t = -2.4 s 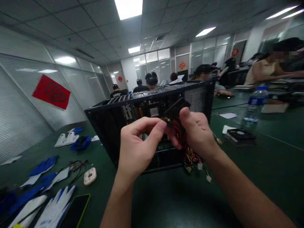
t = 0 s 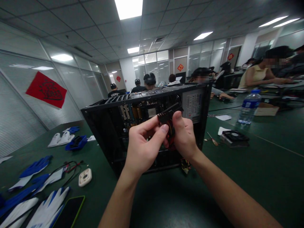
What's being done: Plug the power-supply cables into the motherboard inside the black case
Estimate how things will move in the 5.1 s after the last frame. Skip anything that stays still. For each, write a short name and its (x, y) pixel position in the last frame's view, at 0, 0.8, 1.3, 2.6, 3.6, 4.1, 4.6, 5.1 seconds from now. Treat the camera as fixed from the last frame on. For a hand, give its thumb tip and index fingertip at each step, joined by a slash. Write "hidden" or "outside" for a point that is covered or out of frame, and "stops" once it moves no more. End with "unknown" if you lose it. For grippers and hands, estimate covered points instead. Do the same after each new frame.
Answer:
black power connector with multicolored cable bundle: (170, 117) (166, 117) (167, 118) (166, 118) (177, 111) (157, 133) (157, 136) (156, 137)
left hand: (170, 125)/(172, 122) (164, 130)/(164, 133) (166, 130)/(163, 111) (163, 130)/(164, 123) (163, 123)/(163, 133) (149, 134)/(148, 139) stops
right hand: (176, 114)/(166, 141) (171, 114)/(158, 137) (174, 114)/(163, 136) (172, 115)/(163, 136) (173, 113)/(172, 125) (156, 126)/(159, 129) (157, 128)/(159, 134) (156, 128)/(159, 135)

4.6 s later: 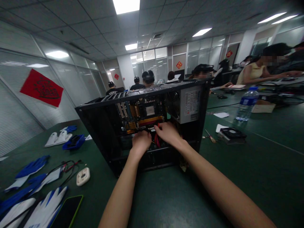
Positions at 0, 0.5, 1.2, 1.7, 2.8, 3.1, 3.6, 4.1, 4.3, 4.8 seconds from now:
left hand: (149, 134)/(148, 138) (149, 133)/(147, 137) (153, 129)/(154, 136) (155, 132)/(154, 136) (150, 134)/(150, 137) stops
right hand: (155, 126)/(157, 132) (154, 126)/(157, 133) (155, 125)/(157, 132) (156, 125)/(157, 131) (153, 127)/(156, 132) (154, 127)/(157, 133) (153, 128)/(156, 134) (154, 131)/(153, 134) (154, 130)/(156, 133) (153, 133)/(151, 134)

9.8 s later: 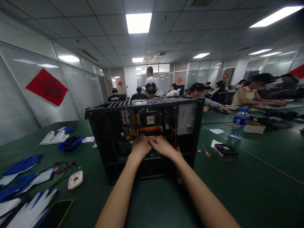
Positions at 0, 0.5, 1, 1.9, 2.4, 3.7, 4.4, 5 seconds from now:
black power connector with multicolored cable bundle: (151, 146) (154, 145) (153, 142) (151, 136) (158, 151) (159, 128) (162, 123) (163, 125)
left hand: (147, 144)/(148, 145) (149, 142)/(149, 145) (151, 136)/(150, 140) (155, 139)/(151, 140) (159, 142)/(147, 153) (160, 130)/(165, 128) (157, 128)/(165, 126) (160, 133)/(163, 128)
right hand: (148, 139)/(151, 149) (153, 142)/(157, 147) (153, 138)/(151, 141) (152, 126)/(149, 131) (148, 165)/(152, 168) (154, 135)/(167, 145) (162, 129)/(167, 142) (161, 131)/(158, 138)

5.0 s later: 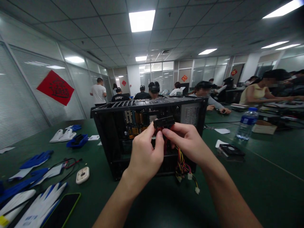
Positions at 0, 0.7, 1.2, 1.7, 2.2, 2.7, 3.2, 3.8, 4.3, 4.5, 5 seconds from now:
black power connector with multicolored cable bundle: (165, 125) (168, 125) (167, 125) (166, 126) (165, 125) (163, 126) (164, 127) (163, 127) (164, 127) (167, 125) (158, 146)
left hand: (161, 133)/(165, 128) (166, 138)/(168, 131) (164, 139)/(165, 142) (161, 140)/(163, 143) (163, 140)/(163, 142) (161, 140)/(161, 143) (161, 141)/(160, 144) (160, 143)/(160, 145) (159, 145)/(160, 147) (163, 142)/(161, 146) (158, 162)/(161, 127)
right hand: (162, 132)/(160, 138) (165, 129)/(170, 139) (163, 129)/(169, 139) (162, 131)/(168, 140) (162, 127)/(160, 128) (159, 129)/(162, 133) (160, 130)/(167, 138) (159, 129)/(157, 130) (157, 131)/(156, 130) (160, 129)/(159, 128) (153, 155)/(151, 151)

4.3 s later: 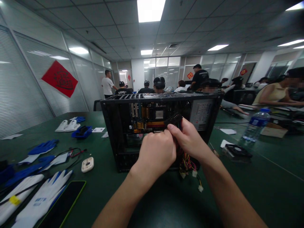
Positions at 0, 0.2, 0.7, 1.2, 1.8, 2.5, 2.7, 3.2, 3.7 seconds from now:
black power connector with multicolored cable bundle: (174, 122) (177, 120) (169, 140) (170, 143) (163, 135) (163, 133) (161, 132) (162, 133) (169, 132)
left hand: (168, 139)/(167, 142) (172, 137)/(169, 141) (168, 156)/(174, 120) (172, 156)/(178, 138) (166, 145)/(167, 127) (164, 143)/(165, 126) (163, 142)/(165, 127) (168, 145)/(168, 128) (177, 150)/(175, 124)
right hand: (167, 125)/(166, 125) (171, 123)/(169, 122) (163, 148)/(160, 144) (165, 153)/(168, 152) (171, 138)/(165, 129) (159, 142)/(165, 144) (159, 140)/(165, 144) (160, 141)/(167, 147) (167, 140)/(169, 144)

